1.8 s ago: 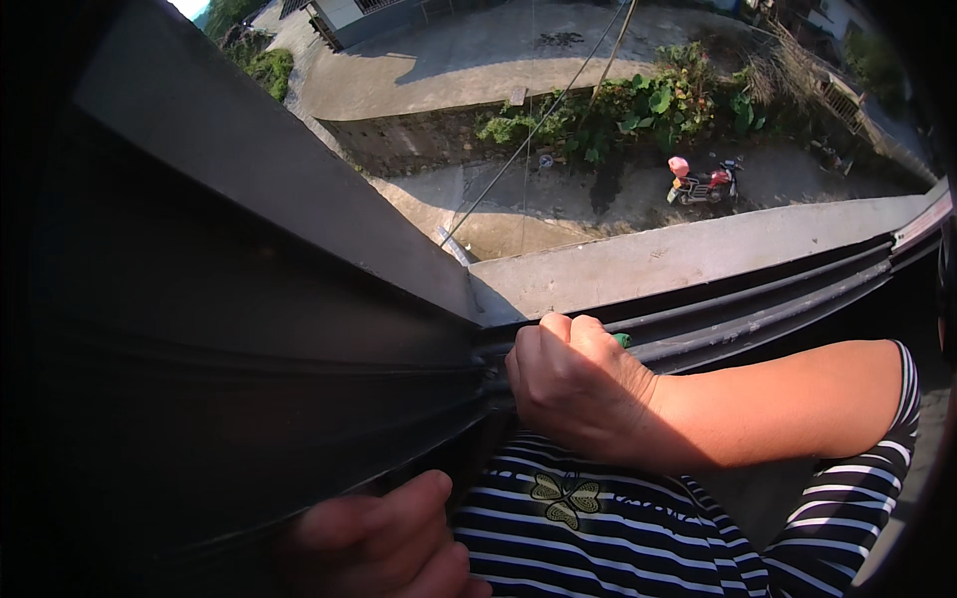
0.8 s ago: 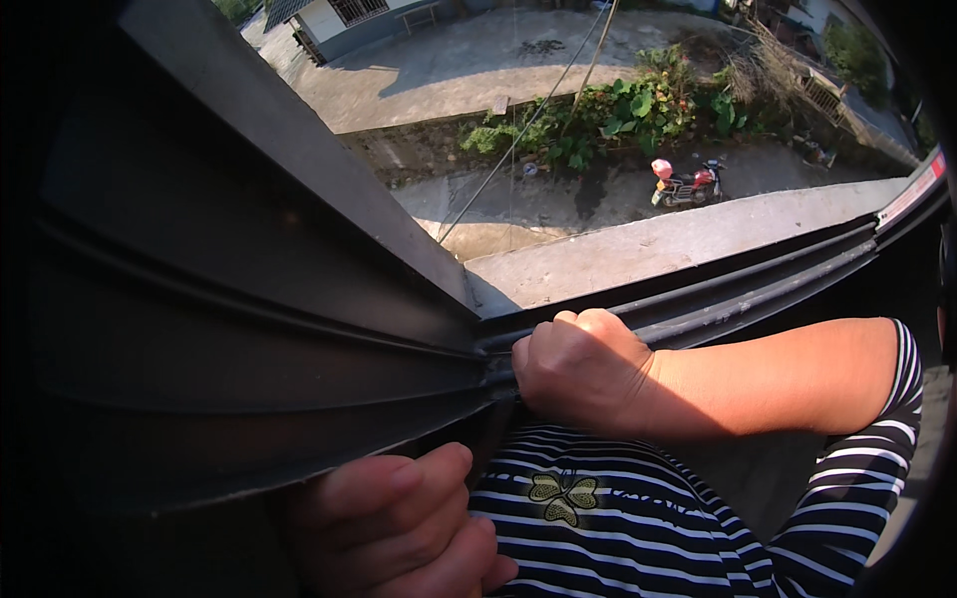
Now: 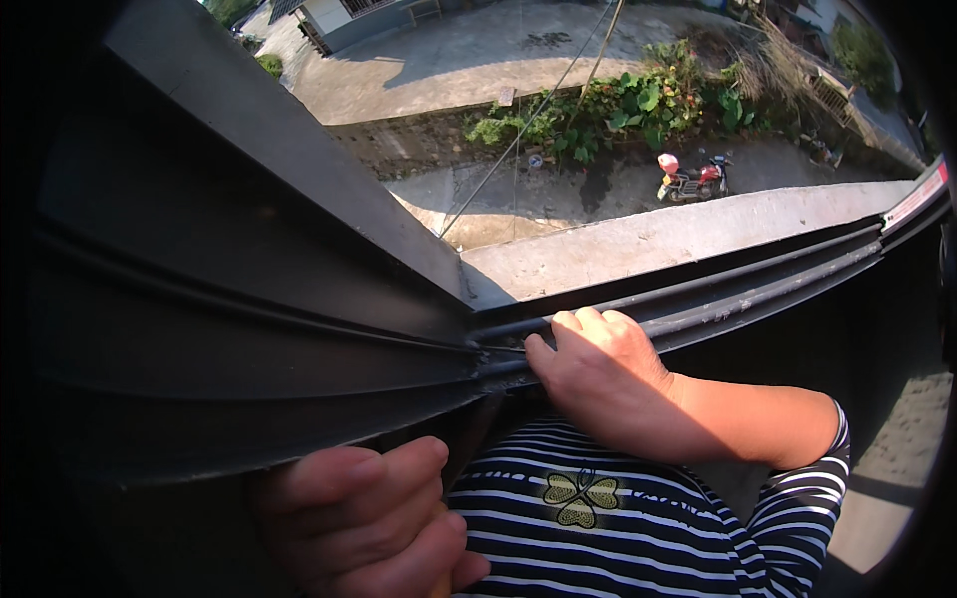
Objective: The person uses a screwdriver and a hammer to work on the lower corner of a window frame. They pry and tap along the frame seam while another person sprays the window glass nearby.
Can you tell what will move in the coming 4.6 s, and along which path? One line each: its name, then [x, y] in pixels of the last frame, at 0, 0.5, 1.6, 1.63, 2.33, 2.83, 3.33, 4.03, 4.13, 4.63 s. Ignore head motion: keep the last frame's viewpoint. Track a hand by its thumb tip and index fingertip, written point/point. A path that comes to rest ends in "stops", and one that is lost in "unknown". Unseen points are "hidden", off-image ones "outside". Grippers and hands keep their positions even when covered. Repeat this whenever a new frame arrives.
putty knife with wooden handle: [443, 588] hidden [447, 515] [445, 515] [445, 514] [434, 524] [435, 546] [433, 552] stops
left hand: [497, 567]/[426, 531] [488, 574]/[440, 539] [480, 582]/[429, 545] [481, 585]/[430, 548] [472, 578]/[421, 541] [460, 577]/[417, 544] [440, 593]/[416, 560] [481, 571]/[436, 535] [469, 585]/[422, 547] outside/[389, 585]
right hand: [557, 363]/[565, 359] [555, 347]/[577, 350] [564, 352]/[581, 356] [563, 356]/[579, 360] [560, 367]/[574, 372] [574, 361]/[592, 373] [549, 344]/[564, 345] [560, 359]/[567, 354] [561, 360]/[567, 355] [569, 355]/[586, 362]

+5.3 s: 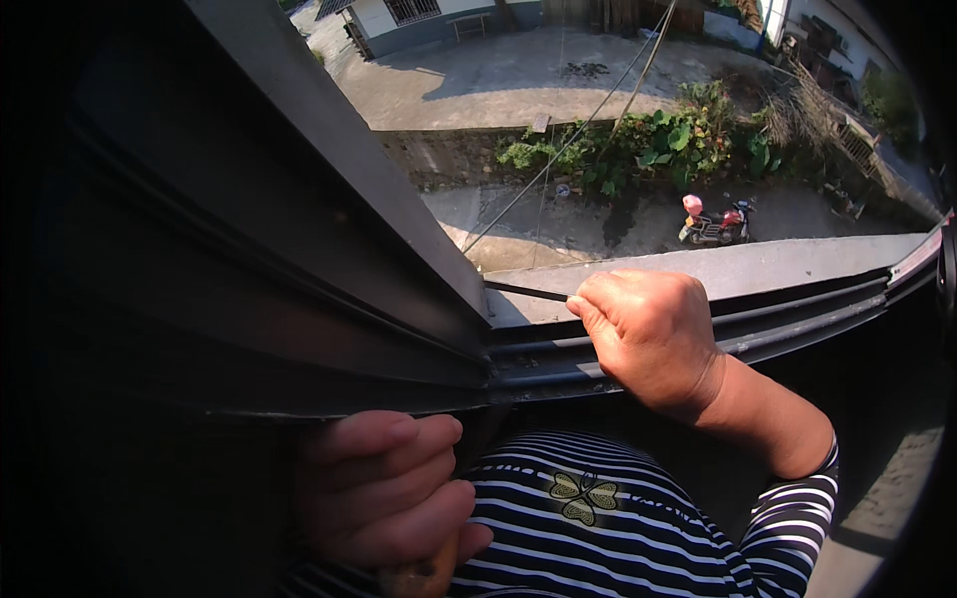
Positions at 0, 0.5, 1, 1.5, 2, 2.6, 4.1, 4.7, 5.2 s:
flathead screwdriver with green and yellow handle: [556, 296] [524, 366] [529, 361] [517, 360] [521, 363] [523, 387] [559, 353] [637, 391] [658, 445]
putty knife with wooden handle: [431, 568] [413, 563] [432, 502] [426, 530] [420, 558] [428, 502] hidden [446, 536] [599, 477]
left hand: [489, 537]/[448, 497] [459, 557]/[404, 514] [458, 563]/[415, 518] [457, 562]/[421, 521] [471, 551]/[415, 506] [452, 567]/[412, 520] [508, 540]/[452, 502] [526, 542]/[479, 501] [631, 484]/[656, 465]
right hand: [581, 302]/[594, 312] [557, 376]/[565, 377] [557, 371]/[570, 373] [551, 377]/[558, 376] [539, 373]/[560, 374] [554, 371]/[573, 375] [594, 371]/[603, 369] [635, 414]/[616, 403] [649, 463]/[637, 454]

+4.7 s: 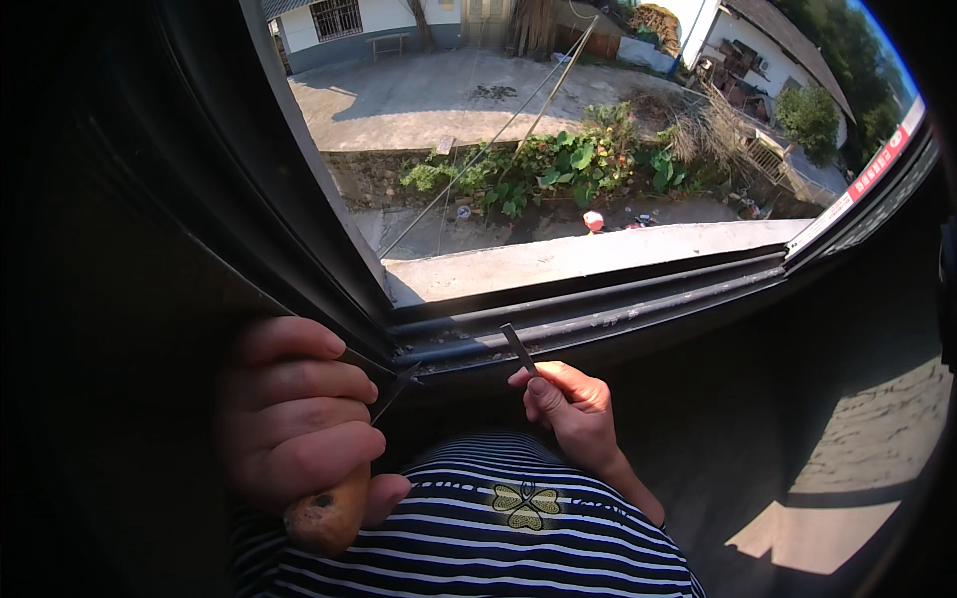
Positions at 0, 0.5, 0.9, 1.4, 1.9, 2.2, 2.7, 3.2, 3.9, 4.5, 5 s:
flathead screwdriver with green and yellow handle: [528, 363] [558, 412] [500, 381] [482, 438] [405, 442] [337, 452] hidden hidden [310, 419] [321, 420] [409, 406]
putty knife with wooden handle: [341, 486] [498, 441] [519, 433] [456, 459] [445, 437] [609, 434] [564, 388] [519, 364] [464, 253] [468, 247] [481, 251]
left hand: [423, 488]/[370, 447] [535, 449]/[555, 423] [552, 456]/[576, 417] [510, 505]/[516, 426] [385, 491]/[352, 389] [313, 439]/[303, 411] [366, 397]/[375, 386] [367, 405]/[375, 393] [358, 401]/[366, 394] [365, 406]/[381, 400] [432, 403]/[460, 387]
right hand: [530, 386]/[510, 377] [553, 432]/[538, 423] [531, 428]/[511, 400] [479, 452]/[471, 409] [463, 435]/[455, 425] [559, 422]/[563, 409] [517, 375]/[518, 361] [481, 357]/[476, 345] [440, 285]/[442, 273] [443, 276]/[448, 262] [451, 280]/[456, 272]

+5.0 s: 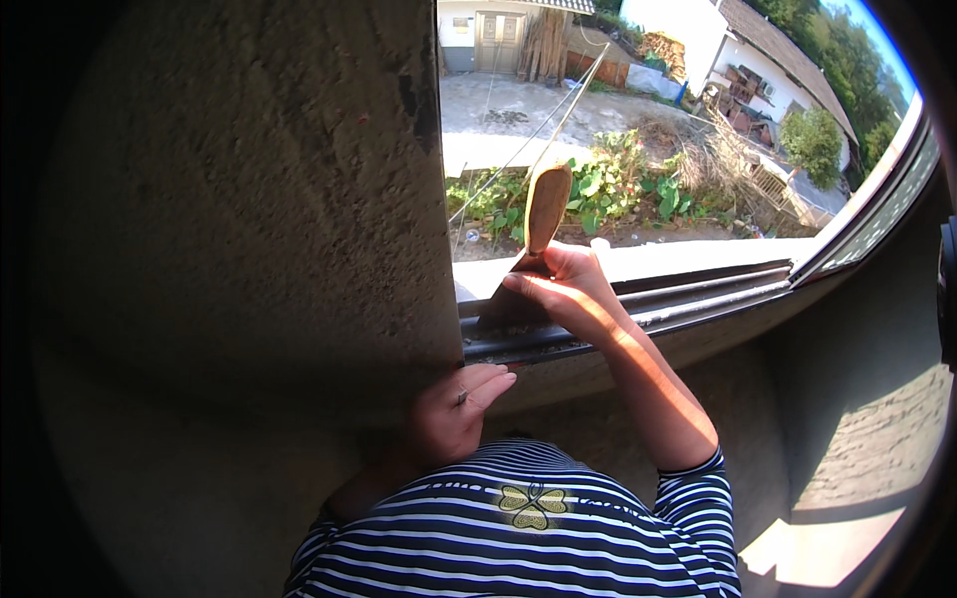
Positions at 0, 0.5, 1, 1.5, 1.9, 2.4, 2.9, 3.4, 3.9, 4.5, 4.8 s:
flathead screwdriver with green and yellow handle: [461, 398] [498, 387] [500, 384] [506, 366] [499, 366] [499, 366] [509, 364] [510, 361] [516, 361] [539, 351] [557, 294]
putty knife with wooden handle: [532, 256] [531, 256] [507, 234] [507, 233] [500, 234] [495, 237] [503, 233] [507, 233] [519, 227] [548, 220] [569, 172]
left hand: [480, 397]/[513, 378] [498, 388]/[529, 362] [499, 386]/[531, 361] [506, 378]/[532, 339] [496, 381]/[527, 337] [496, 380]/[516, 338] [505, 377]/[526, 335] [505, 375]/[524, 334] [512, 371]/[525, 333] [533, 361]/[541, 321] [546, 324]/[553, 274]
right hand: [505, 281]/[508, 275] [507, 282]/[509, 272] [487, 263]/[492, 258] [491, 265]/[494, 264] [482, 267]/[490, 265] [479, 266]/[480, 268] [486, 257]/[491, 262] [487, 256]/[493, 263] [497, 246]/[504, 263] [528, 236]/[533, 248] [549, 187]/[553, 200]

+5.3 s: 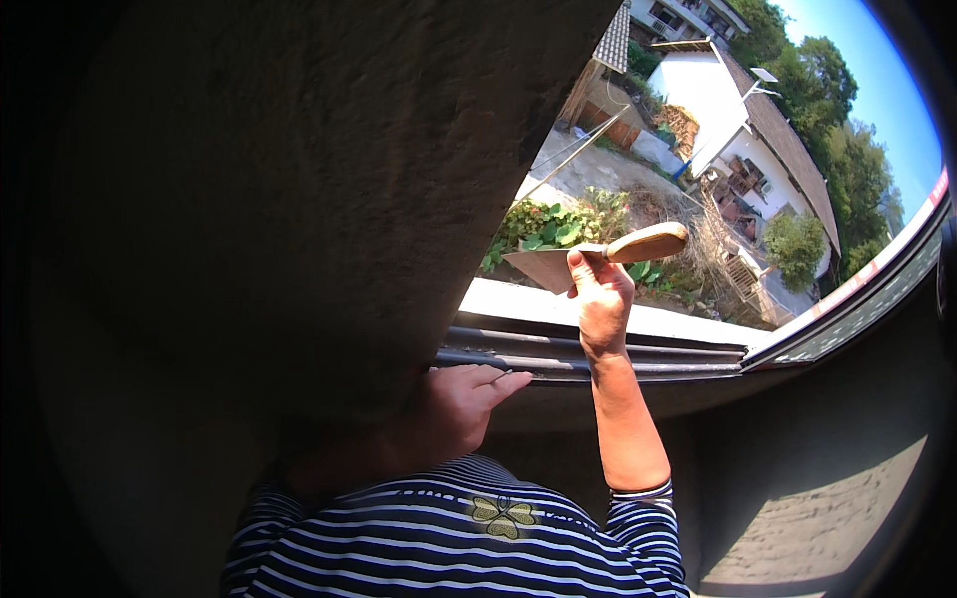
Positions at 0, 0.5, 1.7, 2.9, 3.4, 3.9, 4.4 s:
flathead screwdriver with green and yellow handle: [465, 350] [401, 378] [385, 375] [359, 368] stops
putty knife with wooden handle: [595, 254] [569, 339] [572, 331] [469, 303] [433, 327] [432, 322] [426, 329]
left hand: [484, 392]/[528, 376] [418, 393]/[449, 381] [397, 392]/[437, 392] [381, 389]/[413, 391] stops
right hand: [569, 257]/[567, 255] [532, 348]/[533, 337] [543, 340]/[544, 335] [443, 330]/[465, 324] [440, 337]/[455, 333] [440, 342]/[453, 335] [445, 343]/[458, 338]

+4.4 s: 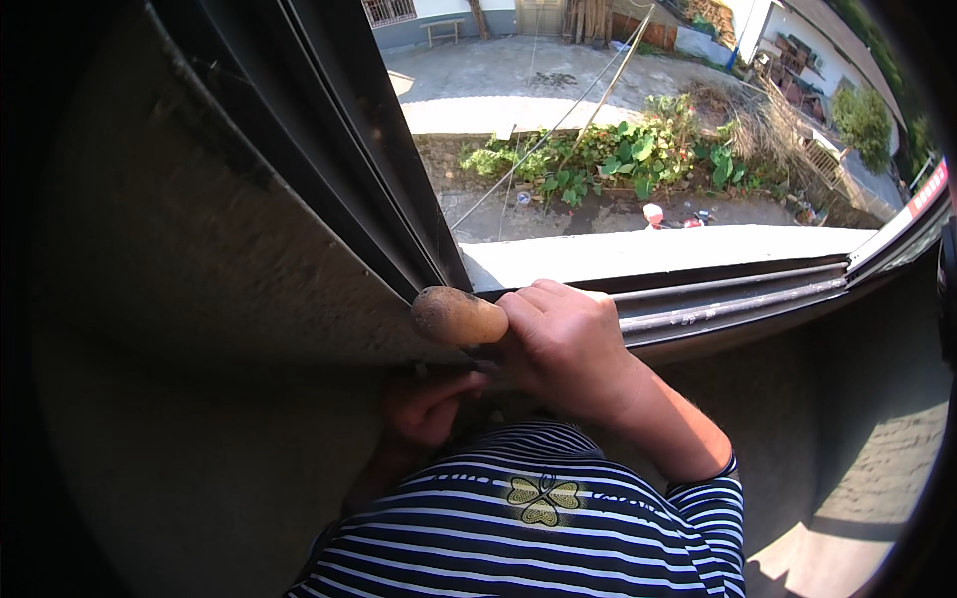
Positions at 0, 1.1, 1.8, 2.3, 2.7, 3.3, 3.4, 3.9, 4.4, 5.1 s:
flathead screwdriver with green and yellow handle: [420, 372] [424, 369] [405, 373] [441, 373] [445, 371] [446, 366] [447, 366] [452, 365] [454, 365] [455, 379]
putty knife with wooden handle: [476, 323] [498, 331] [532, 374] [631, 350] [573, 407] [554, 415] stops
left hand: [451, 387]/[482, 382] [456, 391]/[475, 384] [434, 388]/[467, 381] [469, 392]/[498, 380] [468, 393]/[501, 379] [469, 389]/[505, 376] [468, 388]/[505, 376] [475, 387]/[508, 372] [473, 388]/[507, 375] [479, 397]/[512, 379]
right hand: [501, 332]/[512, 325] [512, 342]/[518, 331] [528, 365]/[535, 348] [604, 353]/[595, 336] [553, 382]/[548, 369] [542, 383]/[533, 366] [541, 382]/[532, 362] [536, 381]/[525, 366] [542, 387]/[533, 372] [539, 383]/[531, 361]

